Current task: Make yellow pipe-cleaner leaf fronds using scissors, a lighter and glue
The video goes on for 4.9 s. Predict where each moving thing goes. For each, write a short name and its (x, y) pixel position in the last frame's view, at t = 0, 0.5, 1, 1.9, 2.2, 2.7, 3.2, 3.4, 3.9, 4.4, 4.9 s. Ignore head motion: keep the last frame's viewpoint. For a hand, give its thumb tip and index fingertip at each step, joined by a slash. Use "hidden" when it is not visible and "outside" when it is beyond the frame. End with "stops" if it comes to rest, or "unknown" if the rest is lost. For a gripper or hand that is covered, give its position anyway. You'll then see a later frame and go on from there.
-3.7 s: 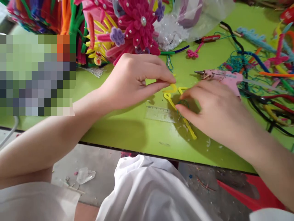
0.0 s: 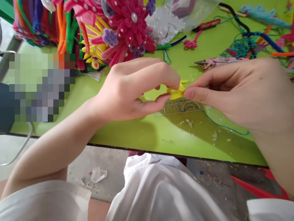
yellow pipe-cleaner frond with looped tip: (180, 92) (184, 88) (185, 88) (181, 77) (175, 65) hidden (203, 84) (200, 82) (206, 96) (182, 121) (203, 95)
left hand: (169, 102)/(175, 90) (166, 102)/(185, 82) (167, 95)/(177, 80) (184, 74)/(173, 76) (186, 66)/(176, 73) unknown
right hand: (185, 92)/(184, 91) (187, 87)/(186, 91) (188, 88)/(187, 92) (182, 82)/(179, 88) (180, 82)/(178, 85) (205, 80)/(201, 80) (227, 71)/(230, 44) (218, 75)/(217, 70) (234, 70)/(228, 69) (198, 92)/(205, 93) (221, 72)/(219, 76)

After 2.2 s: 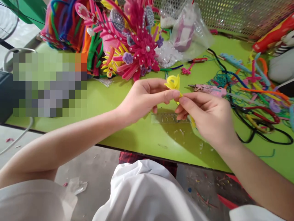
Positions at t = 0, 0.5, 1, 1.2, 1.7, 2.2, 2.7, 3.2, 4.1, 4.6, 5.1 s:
yellow pipe-cleaner frond with looped tip: (176, 88) (224, 89) (202, 105) (200, 104) (203, 114) (182, 131) (200, 113) (209, 117) (207, 103) (211, 102) (204, 108)
left hand: (184, 90)/(176, 92) (232, 80)/(215, 90) (208, 101)/(189, 106) (207, 99)/(190, 105) (210, 116)/(189, 116) (203, 125)/(187, 126) (209, 110)/(196, 104) (219, 103)/(193, 108) (208, 95)/(194, 98) (218, 85)/(194, 103) (214, 95)/(192, 98)
right hand: (179, 99)/(177, 101) (194, 102)/(193, 101) (208, 98)/(209, 84) (203, 99)/(202, 96) (211, 98)/(208, 97) (190, 108)/(195, 109) (205, 98)/(203, 100) (212, 93)/(212, 98) (199, 105)/(190, 111) (200, 107)/(197, 118) (192, 111)/(194, 120)

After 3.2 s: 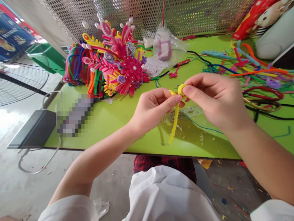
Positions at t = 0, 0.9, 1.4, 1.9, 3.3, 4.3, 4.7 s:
pink hot glue gun: (200, 84) (200, 84) (200, 84) (200, 84) (200, 84) (212, 68) (223, 58)
yellow pipe-cleaner frond with looped tip: (178, 106) (174, 96) (175, 94) (174, 99) (161, 106) stops
short yellow pipe-cleaner piece: hidden hidden hidden hidden (173, 88) (163, 90) (164, 93)
left hand: (187, 94)/(175, 103) (176, 90)/(172, 95) (178, 81)/(173, 99) (177, 89)/(170, 95) (171, 92)/(170, 95) (160, 90)/(160, 86) (162, 94)/(165, 89)
right hand: (179, 88)/(183, 91) (174, 99)/(173, 106) (173, 101)/(179, 110) (171, 105)/(179, 112) (169, 93)/(173, 88) (202, 78)/(202, 77) (203, 74)/(208, 68)

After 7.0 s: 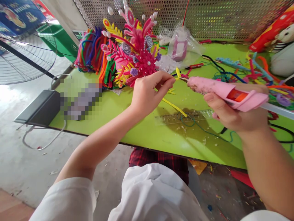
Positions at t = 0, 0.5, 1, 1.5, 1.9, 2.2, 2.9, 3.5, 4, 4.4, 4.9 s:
pink hot glue gun: (225, 93) (223, 94) (211, 94) (205, 93) stops
yellow pipe-cleaner frond with looped tip: (172, 105) (172, 105) (172, 105) (172, 105) (165, 99) (161, 101) (158, 98) (158, 98) (160, 99) (160, 99) (164, 93)
short yellow pipe-cleaner piece: (178, 74) (177, 74) (181, 77) (165, 84) (161, 90) (164, 91) (164, 91) hidden hidden hidden hidden
left hand: (173, 80)/(173, 85) (172, 79)/(172, 84) (175, 82)/(174, 87) (166, 83)/(160, 88) (162, 96)/(157, 95) (165, 102)/(157, 100) (167, 100)/(155, 97) (163, 94)/(160, 98) (168, 101)/(158, 96) (165, 94)/(159, 93) (168, 92)/(160, 98)

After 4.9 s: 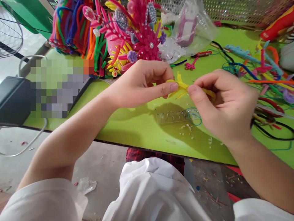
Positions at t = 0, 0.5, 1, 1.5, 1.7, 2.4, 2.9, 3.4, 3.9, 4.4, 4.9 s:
yellow pipe-cleaner frond with looped tip: (184, 88) (188, 85) (190, 67) (187, 70) (185, 71) (189, 86) (188, 86) (191, 94) (191, 83) (199, 80) (198, 83)
left hand: (181, 85)/(169, 92) (190, 81)/(170, 92) (189, 78)/(184, 75) (192, 82)/(180, 87) (194, 82)/(179, 89) (199, 88)/(179, 94) (198, 80)/(181, 93) (197, 76)/(167, 88) (190, 69)/(174, 80) (195, 81)/(177, 88) (191, 90)/(180, 86)
right hand: (189, 88)/(193, 94) (192, 86)/(192, 94) (186, 86)/(182, 91) (178, 94)/(182, 100) (178, 94)/(181, 102) (196, 87)/(200, 64) (198, 86)/(199, 82) (182, 87)/(187, 90) (187, 91)/(188, 87) (186, 81)/(190, 86) (191, 82)/(192, 87)

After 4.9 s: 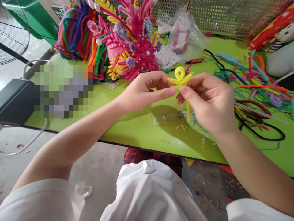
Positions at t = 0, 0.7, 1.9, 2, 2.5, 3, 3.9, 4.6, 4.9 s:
pink hot glue gun: (212, 96) (212, 96) (212, 96) (212, 96) (212, 96) (212, 96) hidden (213, 96) (241, 74)
yellow pipe-cleaner frond with looped tip: (182, 86) (171, 87) (178, 101) (178, 101) (176, 89) (176, 97) (182, 90) (163, 116) (166, 117)
left hand: (181, 93)/(173, 89) (178, 78)/(164, 87) (179, 100)/(172, 101) (178, 97)/(172, 99) (168, 74)/(160, 89) (171, 87)/(157, 98) (170, 92)/(171, 92) (152, 101)/(151, 101) (161, 87)/(163, 85)
right hand: (180, 86)/(183, 90) (172, 94)/(174, 95) (175, 89)/(176, 91) (176, 88)/(176, 89) (173, 94)/(182, 97) (170, 96)/(172, 104) (177, 87)/(182, 99) (205, 103)/(221, 115) (231, 87)/(235, 86)

